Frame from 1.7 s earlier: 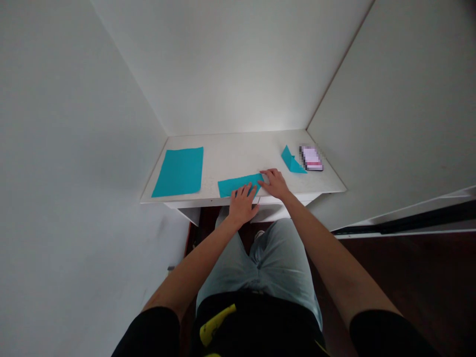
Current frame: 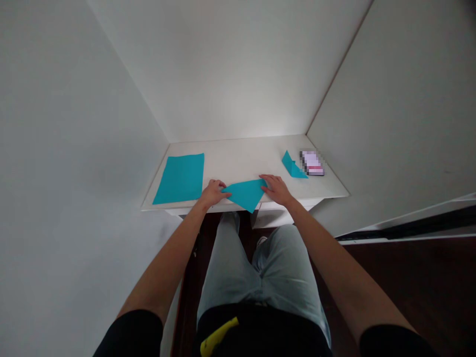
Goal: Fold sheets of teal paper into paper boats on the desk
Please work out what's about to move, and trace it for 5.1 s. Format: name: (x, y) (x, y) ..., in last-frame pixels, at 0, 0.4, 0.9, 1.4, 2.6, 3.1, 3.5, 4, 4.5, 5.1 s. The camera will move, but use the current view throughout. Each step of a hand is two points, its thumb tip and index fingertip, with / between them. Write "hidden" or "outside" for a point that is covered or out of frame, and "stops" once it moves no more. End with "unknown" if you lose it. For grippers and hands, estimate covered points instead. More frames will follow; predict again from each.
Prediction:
left hand: (229, 194)/(224, 187) (230, 193)/(231, 188) (232, 207)/(238, 194) (234, 206)/(238, 194) (232, 191)/(233, 190) (235, 204)/(237, 190) (234, 203)/(237, 190) (235, 203)/(237, 199) (234, 196)/(237, 195) (244, 191)/(241, 188)
right hand: (262, 186)/(258, 176) (263, 187)/(260, 179) (272, 184)/(263, 183) (239, 206)/(236, 191) (265, 188)/(264, 188) (253, 204)/(257, 186) (257, 208)/(260, 189) (265, 204)/(263, 197) (268, 191)/(265, 188) (258, 186)/(251, 174)

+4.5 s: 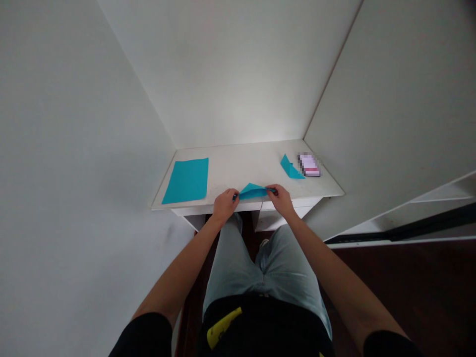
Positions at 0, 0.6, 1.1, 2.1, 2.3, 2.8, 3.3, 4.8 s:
left hand: (237, 197)/(239, 195) (245, 191)/(243, 189) (238, 195)/(241, 187) (249, 193)/(252, 181) (251, 195)/(251, 181) (249, 195)/(250, 181) (250, 200)/(251, 187) (241, 192)/(247, 185)
right hand: (268, 191)/(265, 189) (259, 187)/(251, 176) (253, 199)/(247, 190) (254, 198)/(252, 185) (253, 199)/(252, 185) (251, 207)/(251, 186) (252, 207)/(251, 186) (258, 188)/(253, 186)

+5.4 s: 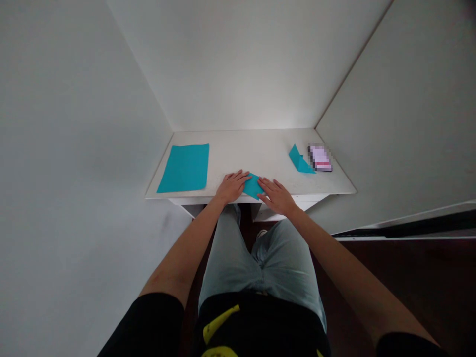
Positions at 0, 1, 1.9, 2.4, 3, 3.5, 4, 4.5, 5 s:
teal paper folded into a boat: (253, 186) (253, 189) (255, 189) (256, 189) (255, 191) (257, 190) (253, 175) (255, 178) (258, 175)
left hand: (244, 183)/(252, 177) (247, 195)/(250, 187) (244, 184)/(248, 182) (245, 194)/(251, 190) (244, 195)/(246, 190) (251, 198)/(254, 190) (246, 177)/(245, 179) stops
right hand: (258, 195)/(255, 180) (261, 199)/(258, 185) (268, 184)/(262, 182) (269, 182)/(261, 180) (264, 198)/(260, 181) (261, 201)/(261, 181) (266, 182)/(265, 179) (267, 177)/(269, 182) (270, 173)/(272, 179)

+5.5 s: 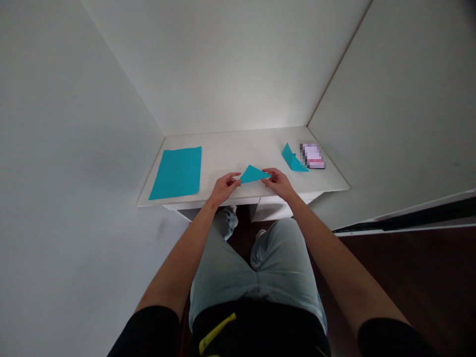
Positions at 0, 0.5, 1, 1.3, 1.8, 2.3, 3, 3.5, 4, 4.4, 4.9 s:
left hand: (241, 181)/(241, 175) (242, 182)/(242, 178) (243, 183)/(243, 178) (250, 184)/(249, 178) (259, 188)/(252, 169) (247, 181)/(253, 174) (252, 176)/(251, 179) (246, 169)/(246, 171) (241, 167)/(237, 171) (252, 178)/(248, 177) (245, 168)/(245, 176)
right hand: (261, 180)/(263, 172) (261, 180)/(262, 170) (260, 179)/(264, 167) (260, 178)/(262, 173) (258, 181)/(259, 183) (264, 178)/(258, 174) (259, 177)/(262, 180) (268, 168)/(270, 172) (276, 165)/(279, 168) (268, 170)/(270, 174) (265, 171)/(264, 184)

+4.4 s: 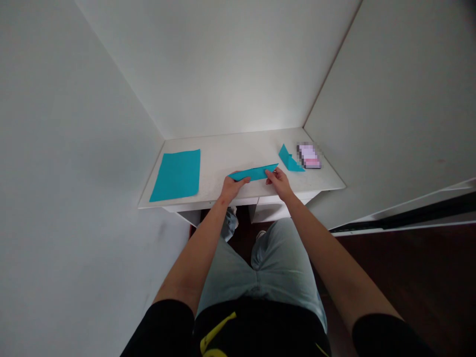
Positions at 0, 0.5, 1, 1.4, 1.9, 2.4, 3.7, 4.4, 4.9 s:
teal paper folded into a boat: (254, 174) (254, 174) (251, 174) (253, 173) (276, 163) (284, 160) stops
teal paper sheet: (177, 175) (177, 175) (177, 175) (177, 175) (177, 175) (177, 175) (226, 185) (238, 190) (248, 156)
left hand: (251, 178)/(247, 178) (243, 169)/(243, 176) (233, 165)/(235, 172) (233, 165)/(236, 172) (231, 165)/(234, 169) (222, 175)/(220, 172) (204, 199)/(203, 196) (226, 208)/(227, 212) (209, 173)/(198, 166)
right hand: (265, 170)/(268, 174) (263, 171)/(262, 185) (268, 167)/(258, 169) (276, 164)/(265, 164) (294, 164)/(287, 164) (295, 167)/(296, 161) (293, 168)/(296, 162) (268, 201)/(261, 186) (266, 153)/(263, 150)

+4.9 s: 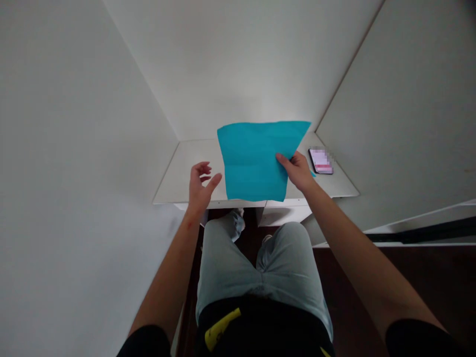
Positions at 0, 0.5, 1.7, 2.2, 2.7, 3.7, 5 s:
teal paper sheet: (258, 159) (253, 176) (250, 186) (256, 186) (244, 185) (257, 188) (265, 190)
left hand: (220, 174)/(210, 167) (237, 175)/(235, 175) (247, 190)/(244, 176) (255, 189)/(249, 173) (256, 186)/(258, 185) (241, 183)/(244, 174) (255, 190)/(261, 180)
right hand: (276, 157)/(273, 154) (269, 178)/(271, 177) (250, 185)/(252, 174) (263, 184)/(266, 171) (274, 174)/(273, 165) (264, 184)/(262, 180) (268, 178)/(276, 176)

